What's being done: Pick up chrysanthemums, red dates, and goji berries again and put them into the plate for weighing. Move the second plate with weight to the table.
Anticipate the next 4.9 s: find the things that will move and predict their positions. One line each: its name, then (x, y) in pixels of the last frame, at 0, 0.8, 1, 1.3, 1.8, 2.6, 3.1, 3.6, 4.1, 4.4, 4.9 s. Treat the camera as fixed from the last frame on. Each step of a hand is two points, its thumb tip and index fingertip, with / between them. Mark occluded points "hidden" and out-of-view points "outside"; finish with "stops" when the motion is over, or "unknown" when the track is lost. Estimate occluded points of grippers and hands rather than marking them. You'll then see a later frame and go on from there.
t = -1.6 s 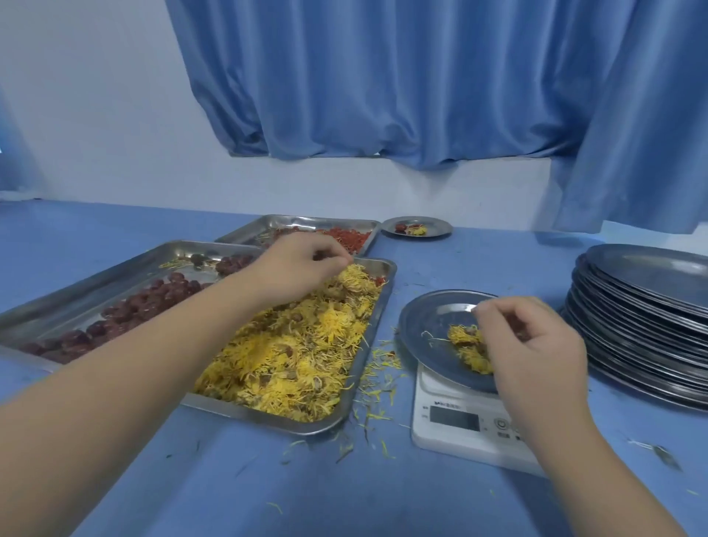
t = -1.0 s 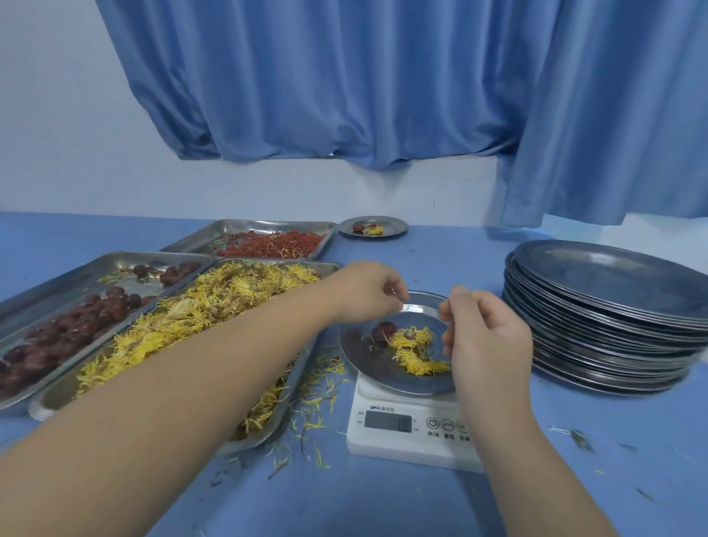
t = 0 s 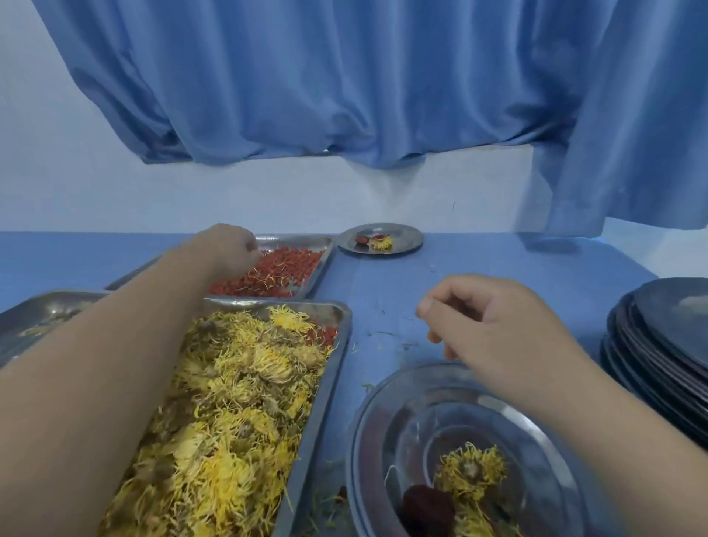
round metal plate: (465, 471) (465, 471) (465, 471) (465, 471) (465, 471) (465, 471) (465, 471) (478, 463) (422, 320) (399, 278) (375, 282)
dried red date: (427, 509) (427, 509) (427, 509) (427, 509) (427, 509) (427, 509) (427, 509) (427, 511) (374, 340) (363, 283) (347, 284)
pinch of goji berries: hidden hidden hidden hidden (406, 351) (450, 443) (450, 443) (445, 444) (401, 314) (389, 272) hidden
left hand: (258, 249)/(253, 252) (271, 289)/(285, 297) (271, 285)/(280, 291) (276, 269)/(281, 265) (397, 360)/(405, 353) (434, 375)/(446, 384) (329, 404)/(362, 375) (311, 392)/(343, 376) (228, 373)/(274, 345) (198, 368)/(256, 337) (207, 371)/(263, 343)
right hand: (422, 303)/(427, 321) (411, 311)/(419, 334) (416, 304)/(423, 329) (426, 295)/(445, 325) (559, 357)/(578, 407) outside (626, 519)/outside (624, 529)/outside (498, 350)/(515, 351) (442, 303)/(441, 286) (403, 293)/(404, 278)

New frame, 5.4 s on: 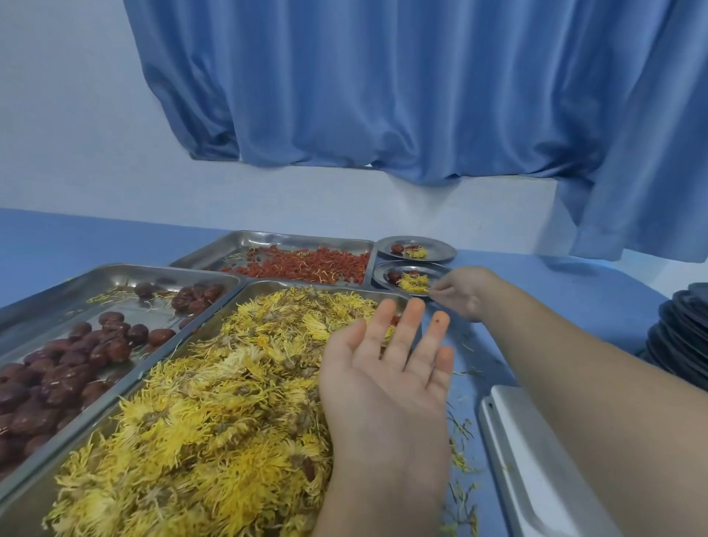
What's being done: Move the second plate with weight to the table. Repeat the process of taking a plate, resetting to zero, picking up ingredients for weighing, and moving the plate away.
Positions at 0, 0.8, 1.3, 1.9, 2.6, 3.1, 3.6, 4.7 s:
round metal plate: outside outside outside outside outside (576, 407) (578, 429) (608, 439)
left hand: (367, 311)/(400, 291) (493, 346)/(514, 350) (487, 350)/(500, 354) (489, 361)/(519, 370) (475, 349)/(500, 341) (426, 330)/(434, 306) (456, 340)/(471, 324) (473, 353)/(496, 355)
right hand: (431, 288)/(430, 288) outside outside outside outside outside outside outside

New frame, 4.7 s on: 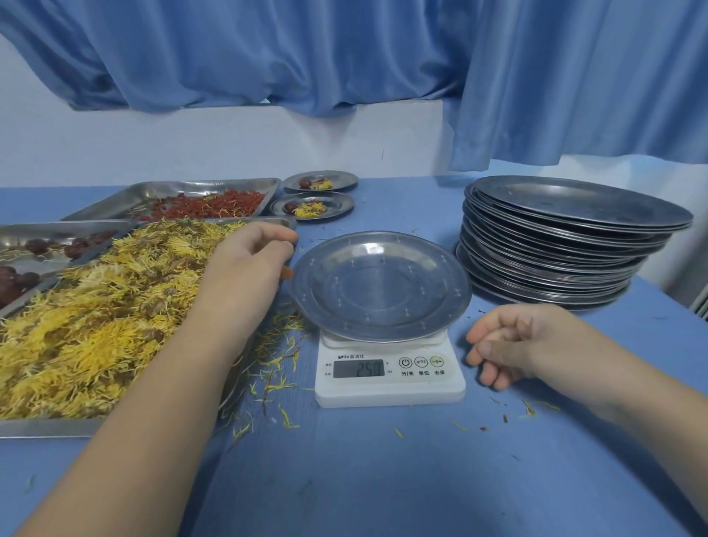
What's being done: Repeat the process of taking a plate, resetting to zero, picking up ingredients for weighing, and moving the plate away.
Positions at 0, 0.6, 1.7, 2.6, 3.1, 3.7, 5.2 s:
yellow dried chrysanthemum: hidden hidden hidden hidden (189, 223) (359, 293) (359, 293)
left hand: (284, 239)/(297, 237) (285, 242)/(302, 241) (323, 241)/(336, 258) (238, 255)/(257, 236) (209, 208)/(220, 206) (357, 239)/(366, 231) (16, 272)/(55, 255)
right hand: (480, 353)/(468, 350) (450, 374)/(437, 367) (434, 273)/(461, 311) (422, 309)/(462, 338) (432, 305)/(467, 338) (447, 293)/(480, 328) (294, 325)/(331, 356)

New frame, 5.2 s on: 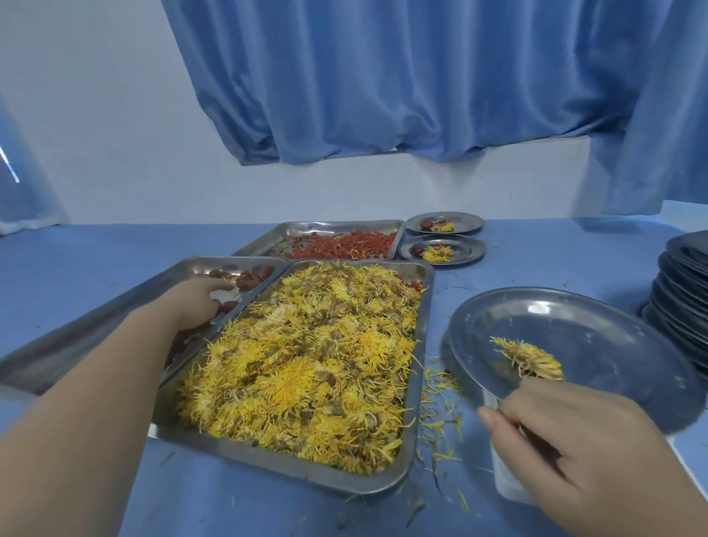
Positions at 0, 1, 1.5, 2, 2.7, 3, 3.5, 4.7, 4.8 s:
dried red date: hidden (319, 276) (491, 339) (488, 346) stops
pinch of goji berries: hidden hidden hidden hidden hidden hidden (454, 224) (590, 344) (590, 344)
left hand: (209, 299)/(233, 286) (321, 275)/(333, 261) (524, 313)/(517, 298) (373, 205)/(370, 208) (362, 257)/(361, 261) (359, 248)/(361, 252) (440, 228)/(447, 222) (513, 267)/(538, 271) (489, 271)/(513, 272)
right hand: (493, 402)/(529, 443) (577, 350)/(624, 411) (624, 318)/(656, 382) (525, 222)/(530, 232) (522, 242)/(522, 253) (531, 235)/(534, 252) (551, 206)/(556, 226) (691, 353)/(701, 380) (685, 353)/(700, 382)

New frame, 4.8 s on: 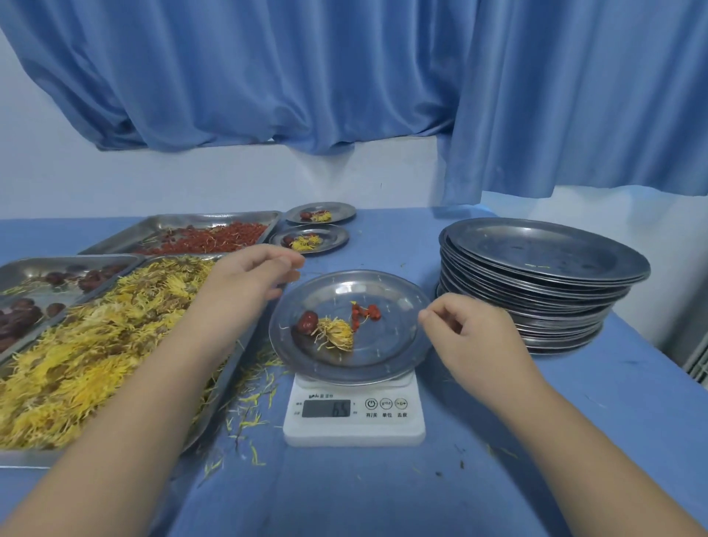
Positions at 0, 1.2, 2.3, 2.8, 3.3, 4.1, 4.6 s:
round metal plate: (352, 326) (343, 215) hidden (385, 214) stops
round metal plate: (547, 250) (547, 250) (547, 250) (547, 250) (547, 250) (547, 250) (528, 251)
yellow dried chrysanthemum: (335, 333) (324, 218) hidden (374, 217) stops
dried red date: (308, 322) (311, 211) hidden (369, 213) stops
pinch of goji berries: (364, 313) (349, 214) hidden (393, 217) stops
left hand: (287, 259)/(307, 259) (190, 180)/(219, 182) (192, 177)/(225, 175) (192, 167)/(223, 172) (258, 241)/(277, 244) (260, 277)/(276, 280) (259, 278)/(275, 281)
right hand: (422, 313)/(430, 333) (384, 231)/(380, 223) unknown

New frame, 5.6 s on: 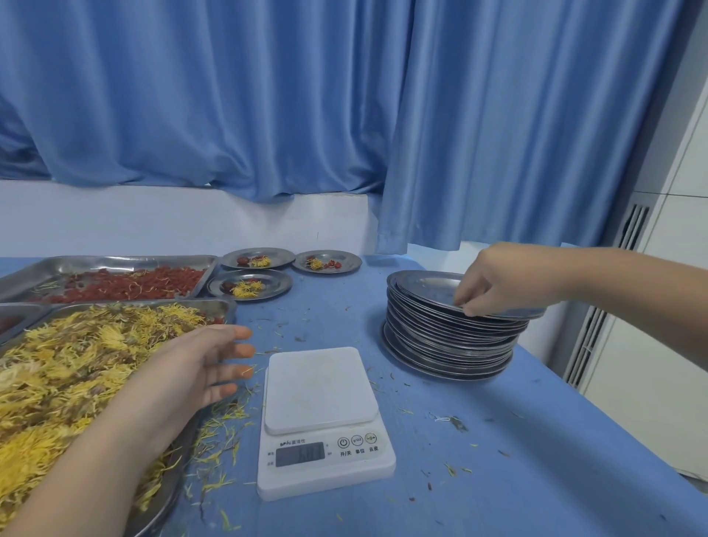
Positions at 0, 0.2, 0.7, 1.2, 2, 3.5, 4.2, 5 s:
round metal plate: (467, 295) (466, 293) (457, 281) (321, 320) (319, 372) (328, 364) stops
yellow dried chrysanthemum: hidden hidden hidden hidden hidden hidden (156, 389) (322, 382)
left hand: (233, 328)/(252, 332) (234, 328)/(254, 331) (236, 328)/(253, 333) (178, 310)/(185, 308) (187, 312)/(195, 308) (249, 348)/(258, 345) (148, 403)/(176, 369) (256, 316)/(248, 290)
right hand: (463, 309)/(451, 311) (465, 304)/(460, 309) (465, 278)/(474, 276) (402, 340)/(399, 361) (371, 418)/(394, 426) (384, 425)/(401, 442) (382, 428)/(420, 442) (387, 423)/(426, 438)

